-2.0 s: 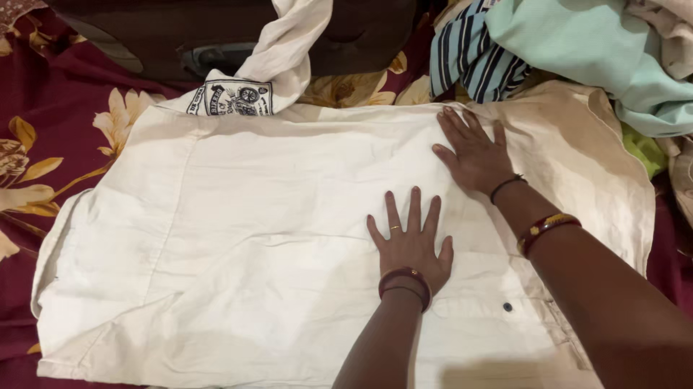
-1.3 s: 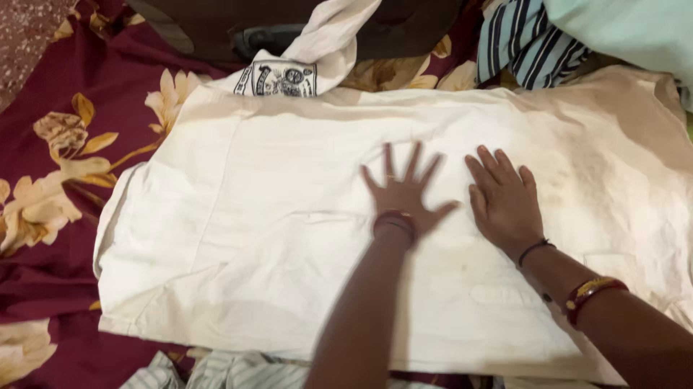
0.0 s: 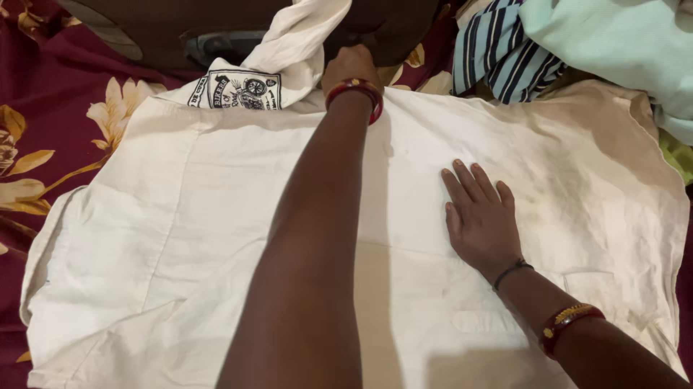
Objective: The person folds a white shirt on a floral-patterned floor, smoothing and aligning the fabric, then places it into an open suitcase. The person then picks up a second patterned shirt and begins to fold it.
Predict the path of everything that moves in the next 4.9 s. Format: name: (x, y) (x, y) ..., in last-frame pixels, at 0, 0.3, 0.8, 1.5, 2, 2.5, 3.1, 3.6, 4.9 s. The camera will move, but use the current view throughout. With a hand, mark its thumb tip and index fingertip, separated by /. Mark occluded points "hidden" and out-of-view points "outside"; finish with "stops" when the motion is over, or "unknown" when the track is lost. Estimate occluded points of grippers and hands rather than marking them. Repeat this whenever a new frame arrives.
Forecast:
white long-sleeved shirt: (357, 243) (356, 240) (356, 240) (352, 243) (345, 243) (345, 243) (345, 243) (345, 234) (342, 229)
left hand: (367, 76)/(363, 70) (381, 120)/(379, 93) (343, 123)/(317, 92) (357, 94)/(358, 94) (413, 123)/(391, 80) (407, 144)/(386, 98) (440, 182)/(427, 140) stops
right hand: (451, 208)/(446, 173) (449, 207)/(445, 173) (451, 208)/(445, 173) (450, 206)/(445, 173) (448, 206)/(443, 171) (444, 205)/(440, 168) (478, 163)/(497, 126) (518, 117)/(527, 100) (523, 146)/(540, 107)

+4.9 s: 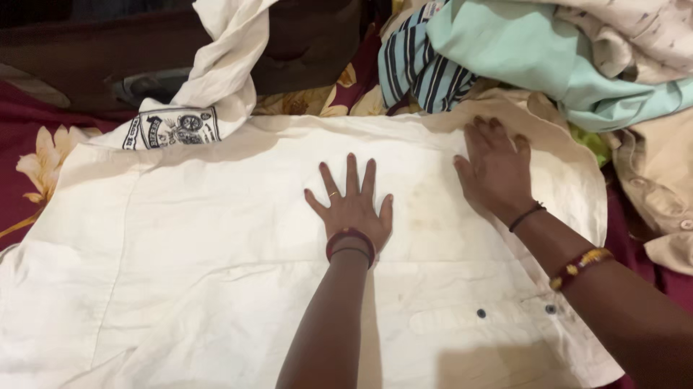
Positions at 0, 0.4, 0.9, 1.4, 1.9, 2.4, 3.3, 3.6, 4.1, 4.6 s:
white long-sleeved shirt: (298, 257) (304, 252) (301, 258) (297, 268) (296, 284) (312, 322) (304, 326) stops
left hand: (388, 199)/(369, 161) (386, 200)/(369, 163) (386, 201)/(360, 159) (299, 156)/(316, 104) (246, 144)/(245, 145) (257, 244)/(265, 241) (424, 295)/(377, 214) (414, 306)/(372, 217) stops
right hand: (459, 159)/(467, 123) (509, 108)/(502, 92) (487, 227)/(479, 193) (494, 220)/(487, 185) (490, 220)/(489, 189) (587, 256)/(562, 235) (418, 240)/(406, 203) (425, 251)/(431, 201) (473, 241)/(490, 197) (515, 220)/(542, 184)

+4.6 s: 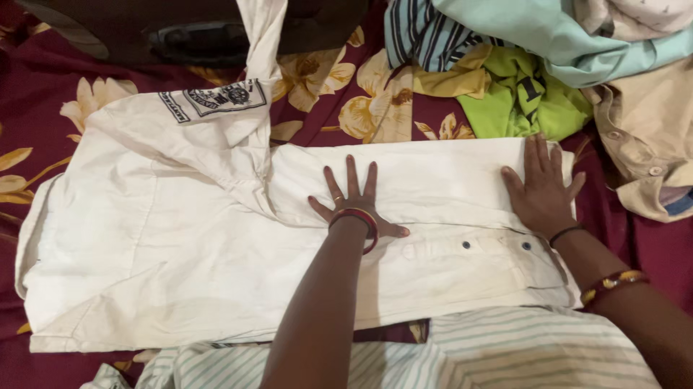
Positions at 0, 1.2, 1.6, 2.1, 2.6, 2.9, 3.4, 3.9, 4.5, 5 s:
white long-sleeved shirt: (298, 236) (298, 236) (298, 236) (298, 236) (292, 238) (269, 251) (281, 254) (217, 279) (278, 230) (309, 221)
left hand: (406, 240)/(372, 164) (396, 206)/(376, 142) (372, 230)/(345, 169) (339, 203)/(312, 166) (283, 116)/(261, 61) (241, 109)/(259, 89) (238, 258)/(257, 258) (145, 207)/(174, 202) (157, 209)/(158, 188) (135, 217)/(131, 199)
right hand: (504, 171)/(533, 137) (384, 193)/(381, 163) (376, 192)/(383, 156) (350, 200)/(365, 167) (346, 201)/(361, 168) (349, 203)/(363, 171) (325, 202)/(347, 141) (268, 183)/(243, 172) (272, 278)/(264, 256) (283, 209)/(286, 172)

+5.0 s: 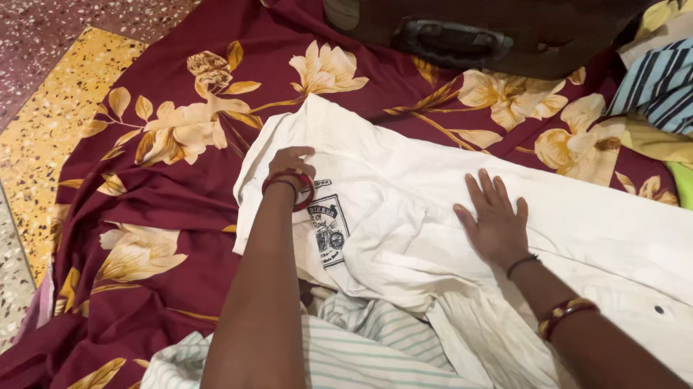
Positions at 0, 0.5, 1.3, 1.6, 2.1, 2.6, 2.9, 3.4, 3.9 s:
white long-sleeved shirt: (455, 227) (444, 227) (449, 230) (449, 230) (449, 230) (449, 230) (449, 230) (472, 231) (484, 236)
left hand: (311, 168)/(310, 151) (328, 108)/(296, 101) (467, 177)/(470, 152) (439, 180)/(439, 150) (390, 148)/(383, 114) (468, 195)/(476, 164) (474, 194)/(474, 163) (422, 179)/(400, 175) (397, 216)/(390, 203)
right hand: (456, 209)/(468, 176) (455, 208)/(468, 178) (460, 209)/(474, 188) (460, 210)/(475, 180) (459, 210)/(475, 179) (464, 205)/(476, 176) (534, 213)/(556, 183) (602, 249)/(575, 235) (557, 307)/(552, 278)

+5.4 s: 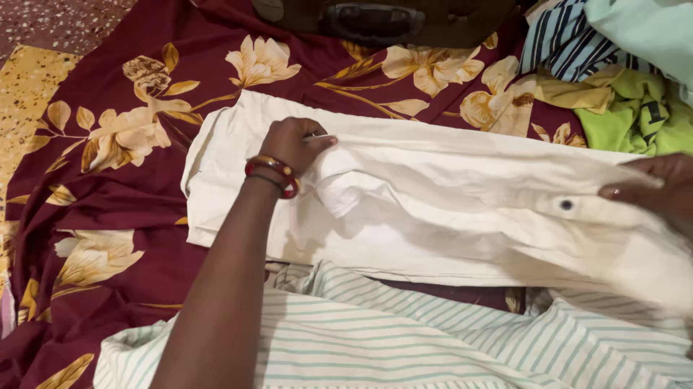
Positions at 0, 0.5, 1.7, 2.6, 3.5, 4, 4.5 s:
white long-sleeved shirt: (433, 200) (423, 204) (414, 197) (406, 200) (410, 199) (421, 202) (419, 200)
left hand: (336, 143)/(326, 140) (315, 168)/(298, 165) (333, 108)/(323, 111) (303, 99)/(305, 97) (358, 173)/(342, 135) (392, 181)/(404, 150) (376, 193)/(389, 182)
right hand: (598, 196)/(589, 190) (568, 203)/(580, 205) (419, 204)/(413, 193) (348, 237)/(345, 210) (447, 187)/(446, 176) (584, 191)/(604, 185) (610, 176)/(635, 172)

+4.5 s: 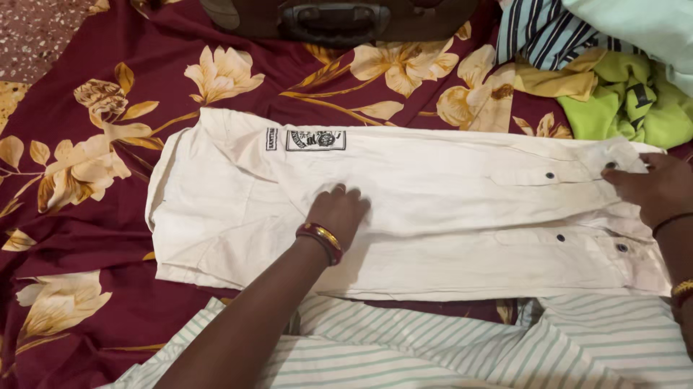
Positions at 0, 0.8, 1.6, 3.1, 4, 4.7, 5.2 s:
white long-sleeved shirt: (401, 211) (397, 206) (397, 206) (397, 206) (397, 206) (399, 211) (419, 214)
left hand: (349, 213)/(362, 199) (374, 200)/(365, 163) (282, 136)/(250, 113) (394, 178)/(378, 145) (464, 226)/(426, 164) (463, 226)/(425, 163) (468, 227)/(432, 164)
right hand: (605, 168)/(632, 161) (405, 197)/(415, 164) (403, 196)/(413, 163) (453, 186)/(471, 150) (627, 208)/(653, 234) (619, 198)/(637, 214) (630, 186)/(661, 206)

